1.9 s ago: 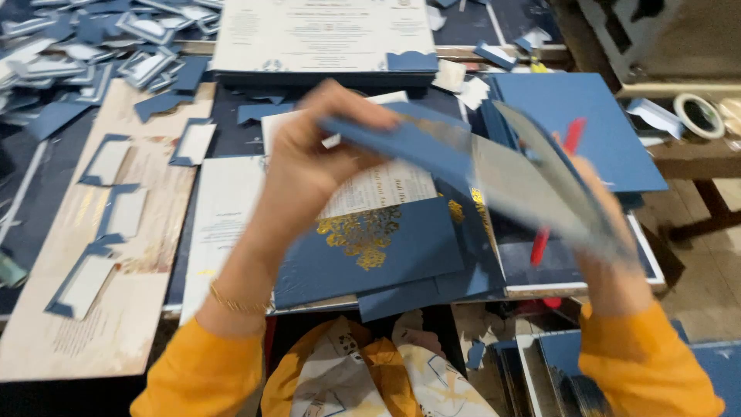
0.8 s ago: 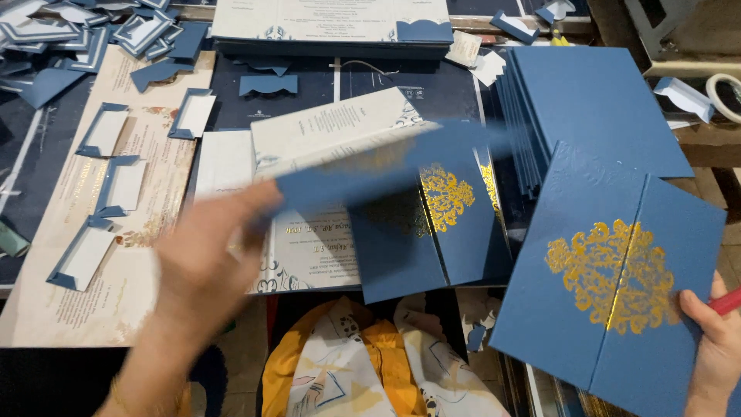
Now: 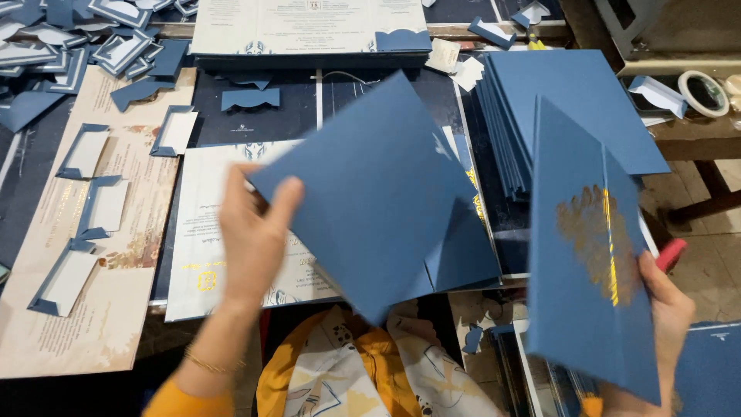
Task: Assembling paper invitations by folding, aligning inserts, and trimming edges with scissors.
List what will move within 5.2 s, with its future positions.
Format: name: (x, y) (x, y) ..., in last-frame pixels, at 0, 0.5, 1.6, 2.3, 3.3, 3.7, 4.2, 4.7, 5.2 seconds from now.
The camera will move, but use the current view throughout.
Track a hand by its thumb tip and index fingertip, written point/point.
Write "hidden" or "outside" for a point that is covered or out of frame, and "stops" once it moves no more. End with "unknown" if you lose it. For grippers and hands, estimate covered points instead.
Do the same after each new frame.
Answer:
red pen-like tool: (668, 257) (634, 330) (447, 201) (590, 288) (682, 358) (709, 346) (681, 298) (658, 307) (512, 285)
blue gatefold invitation: (596, 249) (709, 245) (353, 217) (484, 170) (726, 251) outside (720, 266) (673, 307) hidden
blue gatefold invitation: (370, 197) (393, 224) (322, 129) (427, 22) hidden hidden hidden hidden hidden
blue gatefold invitation: (457, 264) (457, 264) (457, 264) (457, 264) (457, 264) (457, 264) (457, 264) (457, 264) (406, 201)
left hand: (296, 182)/(276, 182) (493, 326)/(478, 332) (302, 263)/(266, 223) (430, 226)/(410, 193) (602, 252)/(610, 245) (601, 275)/(615, 278) (596, 291)/(604, 297) (577, 305)/(586, 313) (400, 311)/(376, 234)
right hand: (647, 252)/(621, 242) (696, 260)/(676, 232) (411, 192)/(426, 182) (680, 334)/(592, 235) outside outside (725, 286)/(734, 299) (678, 286)/(685, 289) (460, 303)/(489, 242)

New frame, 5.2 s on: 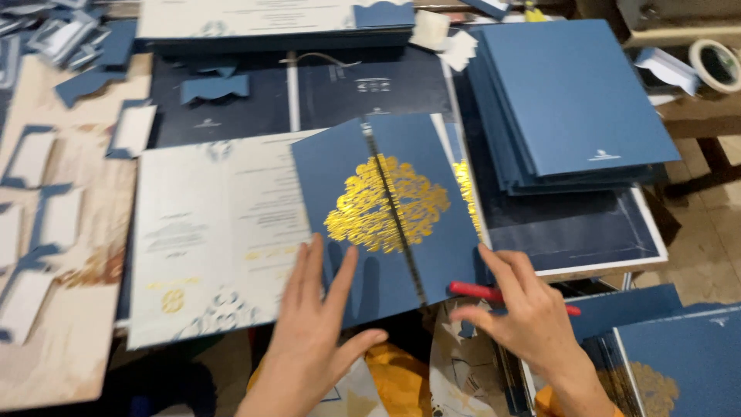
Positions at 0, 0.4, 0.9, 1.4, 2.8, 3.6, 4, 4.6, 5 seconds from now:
red pen-like tool: (507, 298) (485, 293) (460, 309) (546, 259) (544, 242) (543, 212) (548, 234) (332, 114) (341, 152)
blue gatefold invitation: (388, 214) (382, 210) (378, 213) (512, 141) (554, 98) stops
blue gatefold invitation: (272, 232) (272, 232) (272, 232) (272, 232) (293, 232) (162, 116) (211, 199) (307, 242) (303, 288)
stack of unfolded invitations: hidden hidden hidden (429, 300) (429, 300) (429, 300) (429, 300) (301, 240) (293, 300)
left hand: (385, 332)/(355, 251) (358, 310)/(350, 275) (360, 298)/(354, 285) (323, 302)/(334, 244) (142, 264)/(119, 241) outside (164, 262)/(160, 277) (310, 334)/(319, 338) (297, 363)/(284, 335)
right hand: (452, 317)/(482, 250) (455, 289)/(474, 259) (436, 282)/(406, 261) (545, 224)/(566, 250) (502, 233)/(508, 221) (515, 198)/(491, 196) (517, 211)/(501, 215) (322, 127)/(337, 137) (322, 160)/(350, 189)

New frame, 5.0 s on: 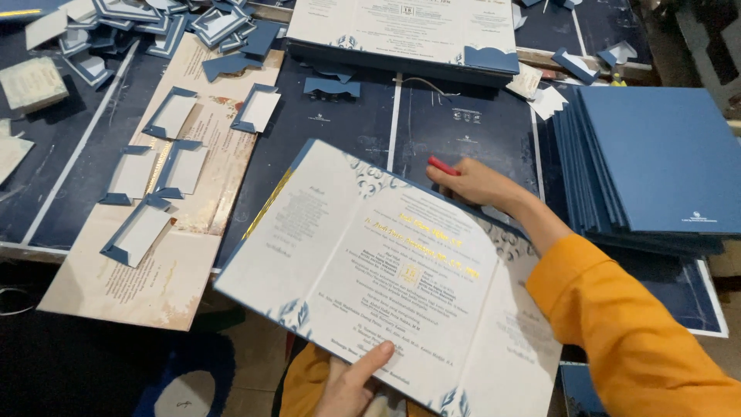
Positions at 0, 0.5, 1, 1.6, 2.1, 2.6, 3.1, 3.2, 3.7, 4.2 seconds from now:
red pen-like tool: (446, 169) (574, 210) (431, 362) (435, 324) (449, 324) (487, 375) (589, 370) (547, 354) (512, 353) (506, 349)
blue gatefold invitation: (399, 278) (429, 143) (439, 246) (437, 225) (437, 221) (427, 217) (416, 213) (420, 222) stops
stack of unfolded invitations: (399, 284) (444, 149) (442, 256) (439, 231) (440, 229) (445, 241) stops
small blue paper pocket: (138, 232) (138, 232) (138, 232) (138, 232) (138, 232) (138, 232) (138, 232) (138, 232) (158, 231) (173, 243)
left hand: (389, 343)/(362, 320) (369, 75)/(379, 97) (477, 190)/(490, 193) (473, 179)/(448, 152) (484, 165)/(471, 151) unknown
right hand: (427, 172)/(445, 203) (545, 220)/(537, 200) (418, 344)/(399, 347) (413, 306)/(396, 343) (417, 306)/(408, 341) (439, 362)/(442, 393) (549, 333)/(534, 328) (515, 325)/(519, 303) (458, 337)/(466, 316) (456, 337)/(461, 313)

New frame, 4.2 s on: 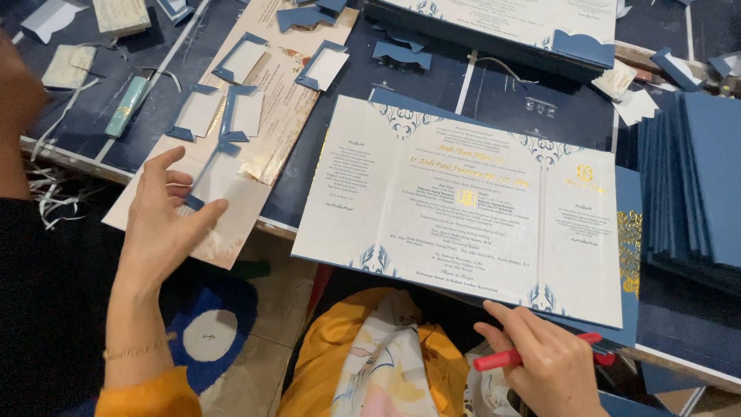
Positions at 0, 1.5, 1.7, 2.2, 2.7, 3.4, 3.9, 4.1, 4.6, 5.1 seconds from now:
red pen-like tool: (533, 352) (674, 340) (664, 339) (651, 324) (641, 326) (650, 322) (645, 322) stops
small blue paper pocket: (214, 180) (589, 296) (580, 300) (573, 304) stops
left hand: (227, 208)/(191, 155) (557, 276)/(543, 266) (548, 280)/(533, 289) (546, 284)/(528, 293) (541, 283)/(526, 290) (543, 284)/(528, 290) (544, 285)/(529, 293) (552, 284)/(535, 293) (546, 285)/(529, 292) (542, 286)/(527, 293)
right hand: (480, 328)/(490, 305) (622, 315)/(627, 325) (612, 315)/(617, 329) (602, 314)/(611, 331) (599, 316)/(603, 325) stops

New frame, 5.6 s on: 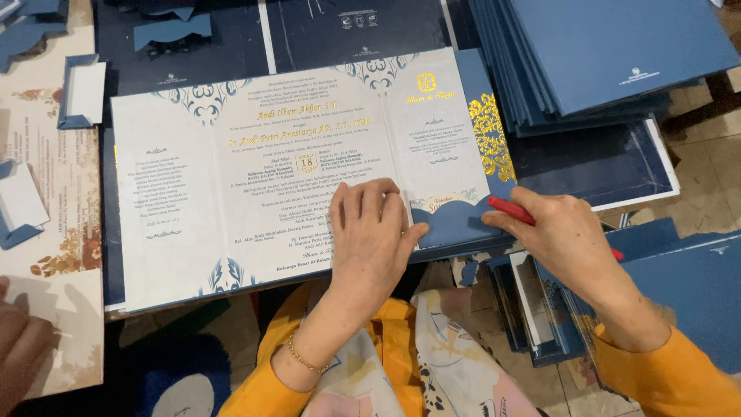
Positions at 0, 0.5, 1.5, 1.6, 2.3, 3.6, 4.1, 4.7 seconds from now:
red pen-like tool: (542, 224) (525, 237) (560, 226) (505, 277) (432, 287) (651, 175) (662, 151) (448, 274)
blue gatefold invitation: (306, 174) (306, 174) (333, 190) (346, 191) (308, 201) (630, 4) outside outside
blue gatefold invitation: (487, 127) (487, 127) (487, 127) (487, 127) (487, 127) (487, 127) (338, 176) (286, 143)
small blue paper pocket: (454, 220) (454, 225) (480, 223) hidden hidden hidden hidden hidden
left hand: (423, 224)/(403, 225) (420, 256)/(420, 252) (142, 297)/(113, 282) (212, 304)/(185, 275) (345, 270)/(330, 214) (273, 233)/(268, 196) (328, 137)/(309, 64) (266, 26)/(259, 47)
right hand: (487, 220)/(526, 221) (497, 221)/(491, 209) (518, 229)/(535, 218) (465, 271)/(485, 237) (381, 281)/(381, 256) outside/(702, 105) (674, 78)/(635, 139) (390, 262)/(406, 254)

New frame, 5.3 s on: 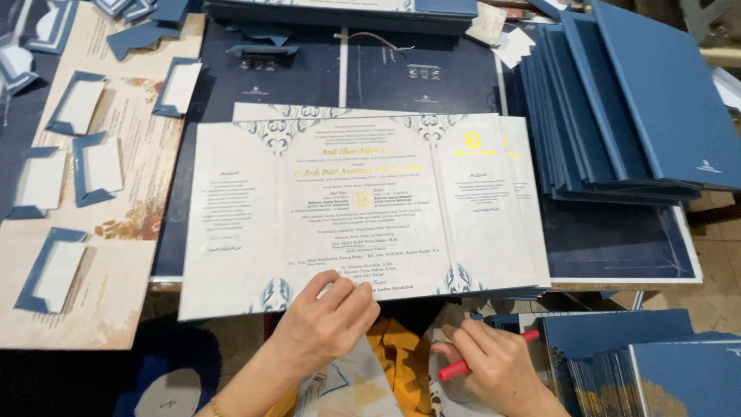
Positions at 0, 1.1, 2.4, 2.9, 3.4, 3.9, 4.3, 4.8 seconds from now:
red pen-like tool: (486, 356) (496, 341) (565, 266) (562, 267) (556, 270) (584, 299) (530, 298) (576, 266)
blue gatefold invitation: (361, 211) (378, 198) stops
small blue paper pocket: (98, 168) (297, 182) (504, 264) stops
left hand: (368, 293)/(358, 314) (266, 211)/(253, 215) (470, 260)/(455, 274) (468, 263)/(452, 274) (467, 267)/(449, 267) (466, 290)/(465, 271) (469, 274)/(459, 284) (387, 274)/(395, 270)
right hand: (437, 342)/(457, 350) (469, 316)/(469, 297) (532, 270)/(532, 278) (530, 269)/(532, 279) (532, 265)/(537, 282) (545, 268)/(548, 242) (521, 279)/(496, 251) (553, 241)/(549, 224)

